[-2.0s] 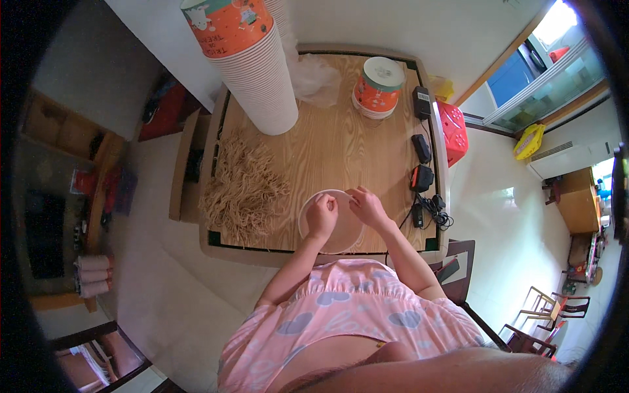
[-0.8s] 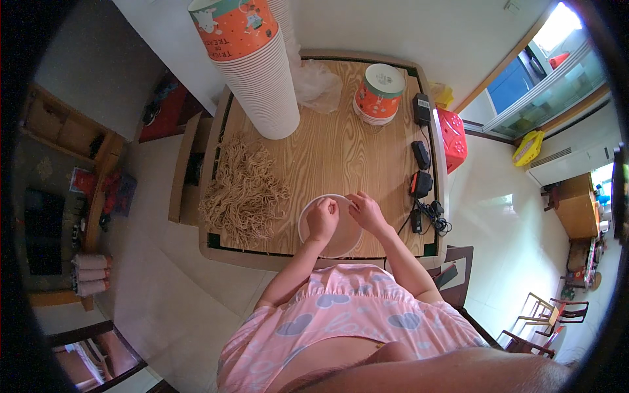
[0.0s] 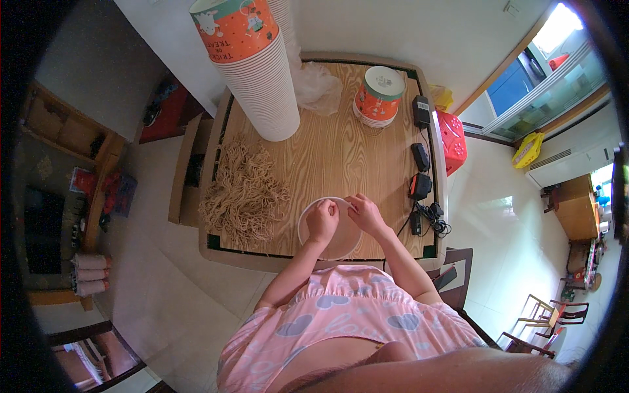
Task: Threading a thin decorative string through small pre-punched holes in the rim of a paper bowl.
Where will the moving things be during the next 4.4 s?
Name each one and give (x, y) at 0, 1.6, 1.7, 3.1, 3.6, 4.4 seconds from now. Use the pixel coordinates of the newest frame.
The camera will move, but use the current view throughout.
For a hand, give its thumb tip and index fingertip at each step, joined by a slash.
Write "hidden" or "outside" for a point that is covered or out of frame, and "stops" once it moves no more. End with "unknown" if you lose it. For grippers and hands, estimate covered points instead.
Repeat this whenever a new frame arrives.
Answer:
thin tan string: (336, 207) (331, 204) (332, 204) (334, 202) (324, 223) (337, 223)
left hand: (336, 207)/(333, 208) (333, 206)/(332, 206) (333, 206)/(332, 206) (331, 208)/(329, 204) (325, 228)/(323, 226) (338, 225)/(335, 220)
right hand: (350, 210)/(346, 201) (337, 195)/(333, 199) (337, 195)/(333, 199) (342, 197)/(338, 197) (345, 220)/(341, 222) (341, 219)/(340, 221)

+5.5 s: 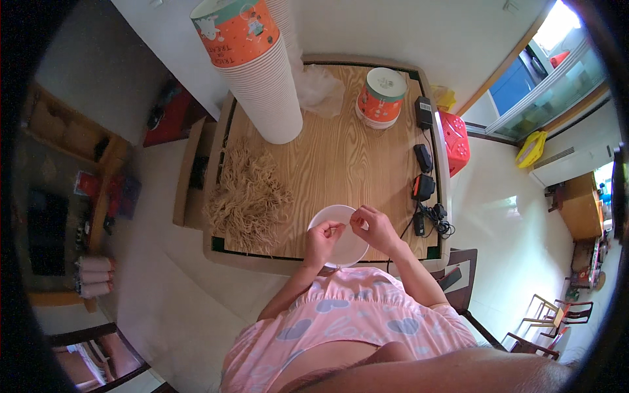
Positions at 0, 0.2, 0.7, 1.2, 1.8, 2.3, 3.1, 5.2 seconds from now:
thin tan string: (346, 225) (343, 224) (344, 224) (345, 224) (343, 228) (342, 228) (345, 227) (336, 236)
left hand: (342, 227)/(342, 225) (340, 227)/(339, 226) (344, 224)/(342, 223) (336, 227)/(336, 229) (341, 229)/(342, 228) (340, 229)/(340, 228) (342, 228)/(342, 228) (331, 213)/(331, 214)
right hand: (355, 225)/(356, 221) (365, 214)/(366, 208) (348, 230)/(347, 226) (364, 218)/(363, 216) (351, 229)/(353, 227) (350, 230)/(349, 224) (350, 232)/(348, 223) (355, 218)/(352, 211)

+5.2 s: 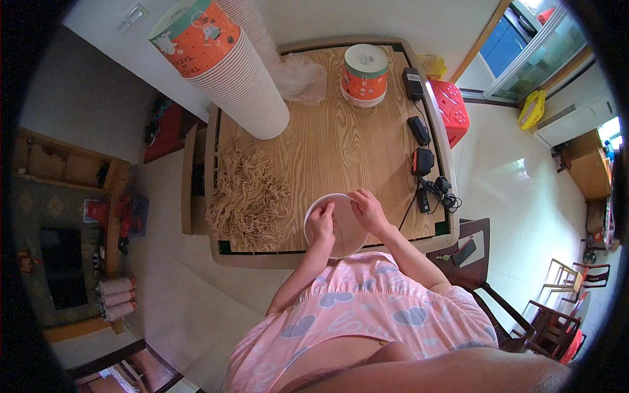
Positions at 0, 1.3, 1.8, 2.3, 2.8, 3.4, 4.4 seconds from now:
paper bowl with white interior: (336, 226) (314, 219) stops
thin tan string: (338, 224) (329, 208) (330, 204) (331, 204) (333, 208) (337, 209) (336, 203)
right hand: (354, 203)/(350, 196) (346, 195)/(344, 198) (340, 198)/(335, 196) (343, 198)/(338, 198) (339, 209)/(336, 201) (340, 206)/(346, 207) (350, 196)/(356, 203)

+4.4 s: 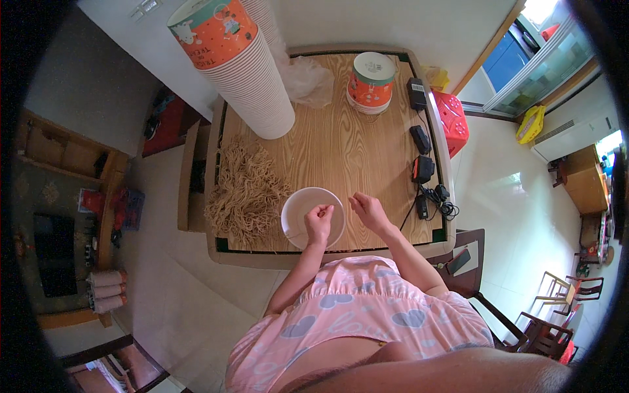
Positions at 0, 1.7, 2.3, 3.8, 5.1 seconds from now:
paper bowl with white interior: (313, 219) (338, 236) (354, 230) (365, 229) (364, 232)
thin tan string: (337, 205) (339, 198) (341, 198) (344, 195) (351, 195)
left hand: (331, 206)/(331, 207) (336, 207)/(334, 208) (340, 203)/(336, 202) (344, 188)/(346, 192) (350, 191)/(349, 194)
right hand: (352, 199)/(357, 206) (343, 188)/(344, 187) (343, 191)/(345, 190) (349, 195)/(348, 192) (354, 198)/(354, 195)

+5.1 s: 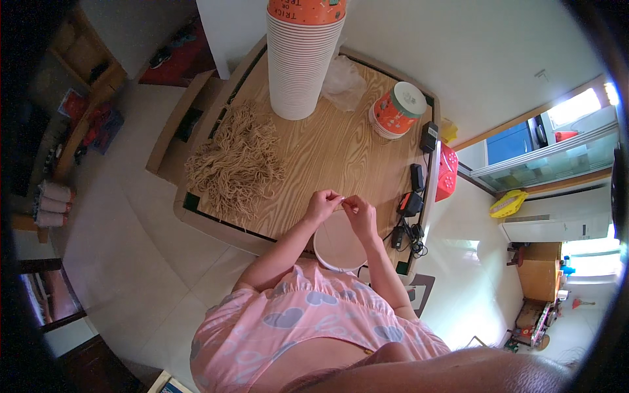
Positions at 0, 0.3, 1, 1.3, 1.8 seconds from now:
right hand: (345, 206)/(346, 203) (346, 201)/(349, 200) (353, 202)/(353, 200) (354, 203)/(353, 201) (353, 194)/(350, 204)

